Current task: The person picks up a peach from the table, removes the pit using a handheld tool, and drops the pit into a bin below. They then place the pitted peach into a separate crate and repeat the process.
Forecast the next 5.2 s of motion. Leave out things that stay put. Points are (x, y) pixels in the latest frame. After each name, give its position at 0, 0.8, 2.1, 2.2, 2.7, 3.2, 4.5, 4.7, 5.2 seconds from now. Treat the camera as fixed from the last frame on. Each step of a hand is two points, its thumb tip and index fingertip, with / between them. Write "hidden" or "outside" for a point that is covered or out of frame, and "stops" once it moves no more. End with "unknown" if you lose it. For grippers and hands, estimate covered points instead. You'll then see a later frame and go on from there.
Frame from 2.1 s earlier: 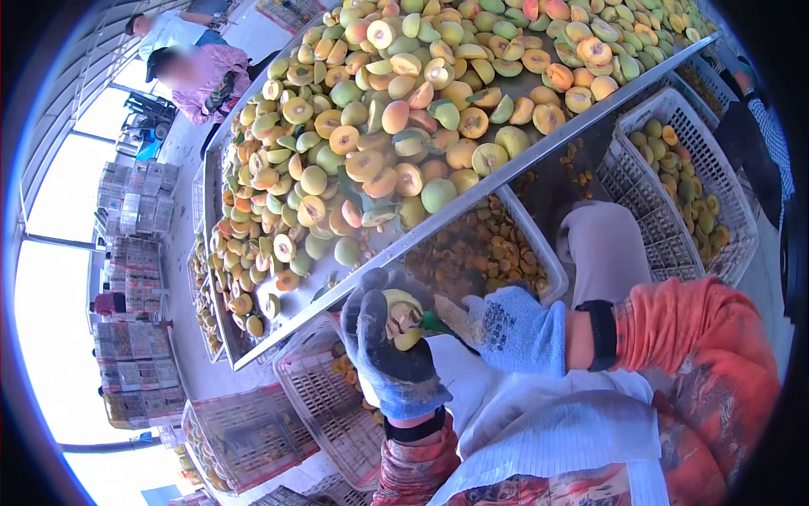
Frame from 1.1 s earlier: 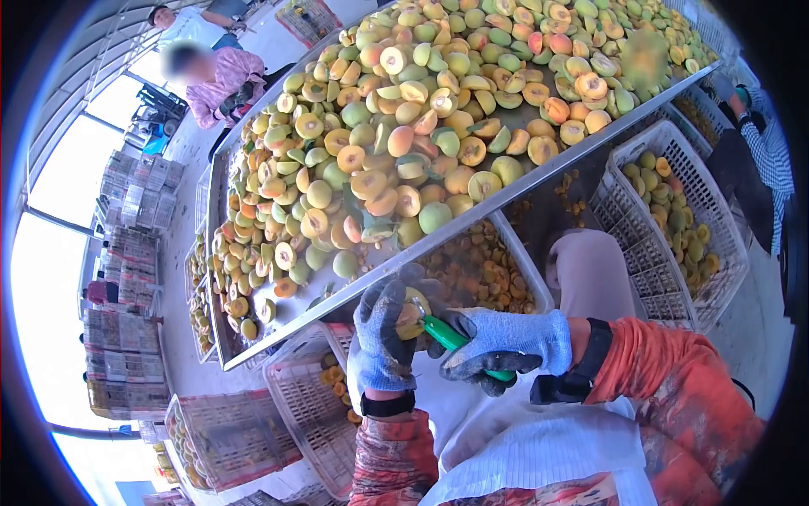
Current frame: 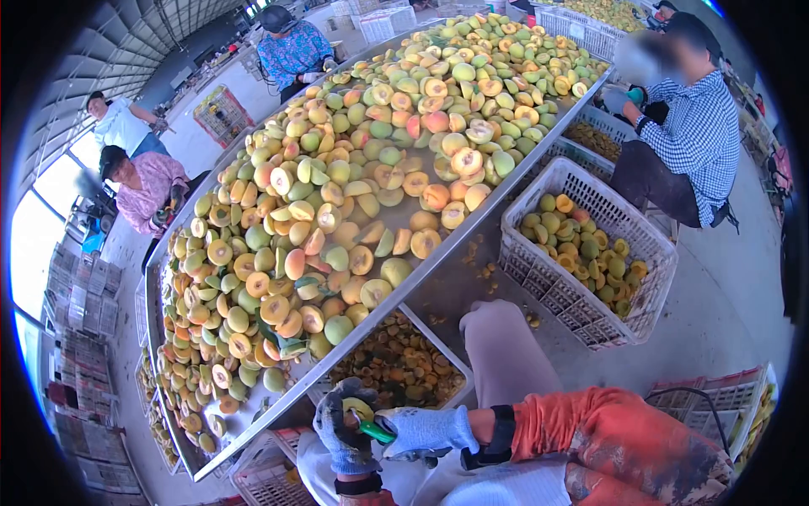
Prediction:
green-handled pitting tool: (373, 429) (391, 386) (361, 420) (362, 422) (356, 425) (368, 388) (357, 429) (359, 435) (379, 441)
yellow-green peach half: (356, 411) (327, 410) (342, 418) (343, 416) (336, 415) hidden hidden hidden hidden
green-skinned peach half: (274, 379) (274, 379) (274, 379) (274, 379) (274, 379) (274, 379) (327, 429) (328, 432) (337, 435)
left hand: (332, 397)/(348, 385) (302, 402)/(315, 386) (312, 402)/(328, 392) (315, 402)/(329, 392) (310, 405)/(318, 398) (253, 444)/(246, 438) (311, 413)/(321, 400) (307, 418)/(317, 405) (311, 423)/(320, 405)
right hand: (385, 453)/(380, 443) (398, 404)/(398, 385) (389, 427)/(359, 407) (390, 430)/(360, 410) (379, 435)/(357, 414) (374, 402)/(362, 379) (365, 444)/(368, 427) (361, 452)/(360, 435) (355, 435)/(373, 454)

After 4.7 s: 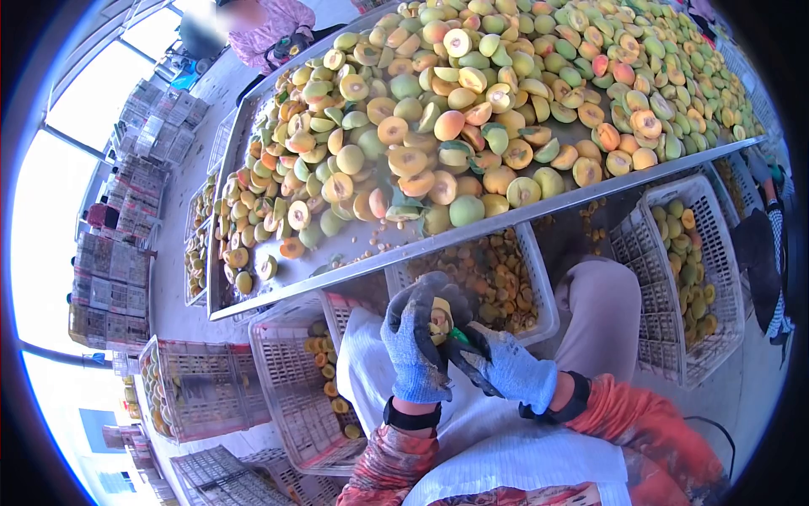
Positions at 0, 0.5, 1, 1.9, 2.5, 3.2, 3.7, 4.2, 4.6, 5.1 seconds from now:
green-handled pitting tool: (459, 336) (487, 352) (468, 329) (463, 339) (464, 323) (470, 326) (481, 335) (502, 285) (464, 307) (437, 316)
green-skinned peach half: (437, 320) (447, 328) (453, 308) (440, 307) (445, 294) (447, 297) (454, 305) (434, 285) (444, 287) (417, 281)
left hand: (420, 294)/(435, 283) (425, 301)/(438, 284) (436, 287)/(442, 275) (420, 283)/(431, 277) (432, 260)/(450, 262) (436, 266)/(453, 264) (447, 277)/(463, 274) (436, 270)/(436, 252) (422, 264)/(438, 254) (392, 260)/(395, 251)
right hand: (454, 357)/(457, 336) (468, 335)/(468, 365) (460, 350)/(472, 327) (463, 369)/(457, 341) (473, 347)/(475, 309) (482, 367)/(464, 340) (486, 367)/(464, 351) (506, 302)/(506, 276) (482, 321)/(471, 289) (437, 343)/(433, 325)

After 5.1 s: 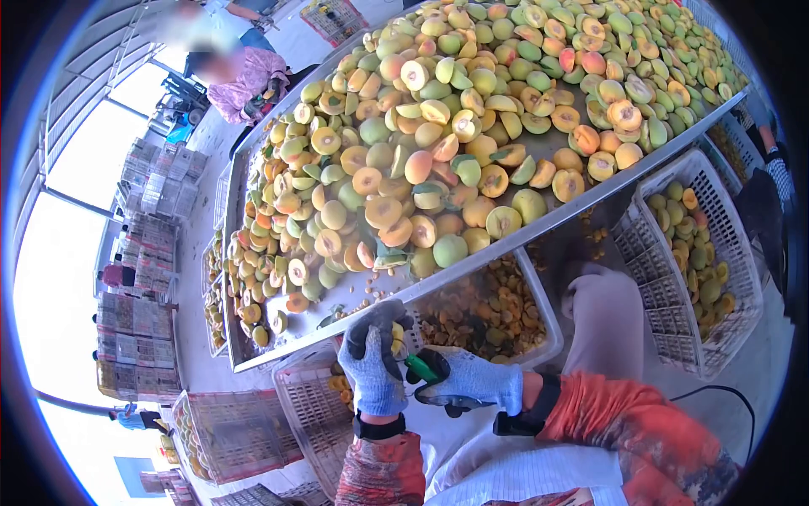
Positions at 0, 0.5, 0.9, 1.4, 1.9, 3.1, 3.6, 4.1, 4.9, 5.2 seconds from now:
green-handled pitting tool: (418, 367) (494, 327) (497, 336) (468, 361) (467, 386) (469, 384) (479, 323) (468, 355) (455, 359) (458, 359)
yellow peach half: (383, 211) (383, 211) (373, 243) (440, 355) (445, 378) (440, 362) (451, 314) (434, 345) (439, 340) (392, 350)
left hand: (369, 323)/(373, 313) (368, 217)/(340, 209) (375, 250)/(358, 226) (415, 336)/(436, 317) (430, 361)/(440, 342) (429, 327)/(444, 322) (415, 305)/(439, 278) (409, 319)/(427, 310) (418, 328)/(424, 309) (379, 342)/(376, 323)
right hand: (419, 393)/(417, 375) (498, 343)/(499, 312) (500, 352)/(498, 322) (467, 379)/(482, 364) (462, 408)/(467, 401) (470, 416)/(462, 399) (472, 333)/(466, 308) (477, 370)/(480, 348) (470, 386)/(466, 353) (453, 392)/(452, 363)

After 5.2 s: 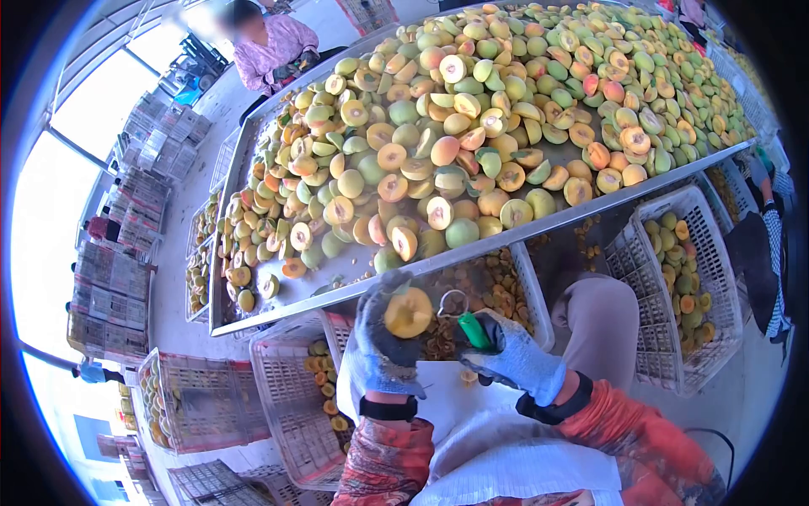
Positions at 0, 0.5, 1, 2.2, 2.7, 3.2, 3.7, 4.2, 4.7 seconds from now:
green-handled pitting tool: (471, 329) (496, 325) (496, 319) (464, 365) (476, 350) (494, 358) (505, 377) (490, 360) (495, 355)
orange peach half: (403, 242) (407, 240) (362, 272) (444, 349) (452, 340) (462, 336) (477, 331) (469, 340) (471, 332)
left hand: (395, 302)/(393, 284) (398, 250)/(410, 214) (361, 266)/(364, 255) (427, 327)/(439, 317) (443, 328)/(449, 312) (434, 313)/(456, 298) (469, 311)/(477, 300) stops
right hand: (464, 362)/(464, 333) (499, 344)/(506, 320) (494, 341)/(498, 313) (463, 391)/(462, 379) (474, 367)/(479, 363) (487, 350)/(484, 379) (508, 360)/(483, 386) (494, 384)/(484, 354) (500, 379)/(479, 362)

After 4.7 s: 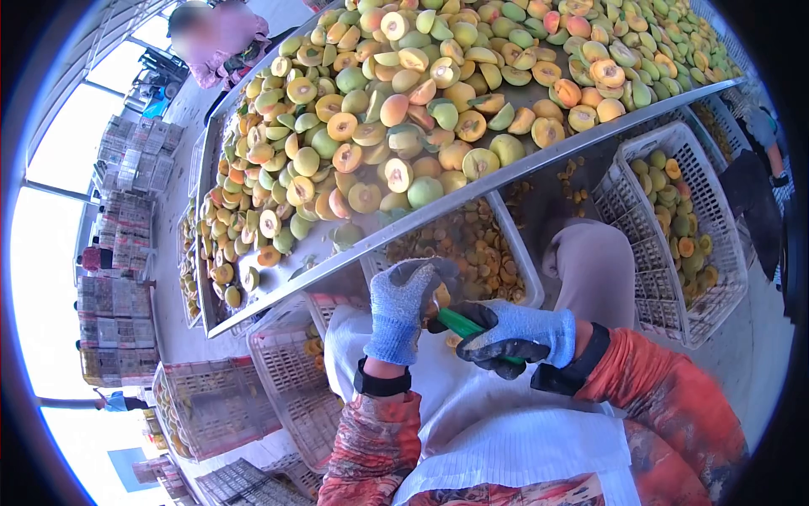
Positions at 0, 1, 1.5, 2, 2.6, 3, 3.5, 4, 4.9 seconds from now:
green-handled pitting tool: (460, 325) (444, 281) (431, 309) (435, 323) (461, 286) (483, 272) (485, 273) (418, 313) (421, 315)
orange peach half: (440, 299) (405, 276) (390, 289) (414, 292) hidden hidden hidden hidden hidden
yellow-green peach half: (364, 197) (364, 197) (364, 197) (364, 197) (364, 197) (364, 212) (341, 217) (387, 302) (399, 307)
left hand: (428, 273)/(441, 271) (392, 259)/(393, 232) (370, 268)/(382, 249) (413, 283)/(414, 262) (319, 237)/(311, 222) (368, 224)/(356, 192) (343, 215)/(338, 201) (362, 289)/(387, 265) (380, 295)/(385, 277)
right hand: (466, 352)/(446, 333) (435, 292)/(431, 280) (442, 318)/(425, 276) (448, 337)/(433, 309) (466, 305)/(464, 273) (484, 292)/(482, 263) (481, 295)/(481, 255) (416, 331)/(431, 317) (428, 336)/(429, 294)

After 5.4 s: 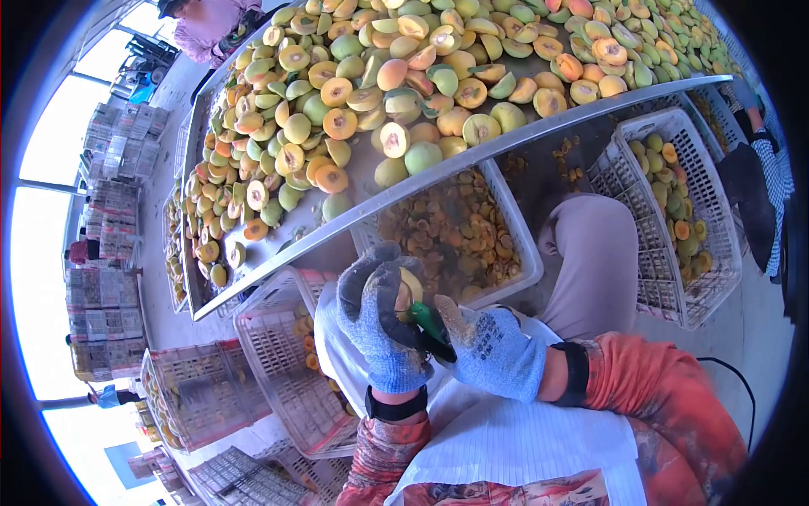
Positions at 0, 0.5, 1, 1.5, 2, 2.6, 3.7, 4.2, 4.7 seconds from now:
green-handled pitting tool: (427, 321) (422, 272) (423, 299) (430, 305) (430, 313) (439, 305) (464, 291) (473, 274) (459, 246)
yellow-green peach half: (406, 292) (393, 264) (397, 264) (404, 278) (403, 286) (413, 274) (435, 261) (438, 249) (415, 243)
left hand: (397, 278)/(388, 256) (365, 244)/(379, 228) (370, 233)/(381, 223) (394, 238)/(413, 244) (396, 240)/(415, 246) (384, 238)/(406, 235) (427, 225)/(438, 231) (426, 224)/(443, 210) (382, 232)/(391, 204)
right hand: (437, 346)/(435, 301) (453, 287)/(435, 250) (421, 342)/(425, 301) (435, 343)/(433, 315) (433, 355)/(430, 329) (443, 347)/(436, 318) (468, 323)/(449, 321) (481, 302)/(454, 300) (454, 259)/(457, 239)

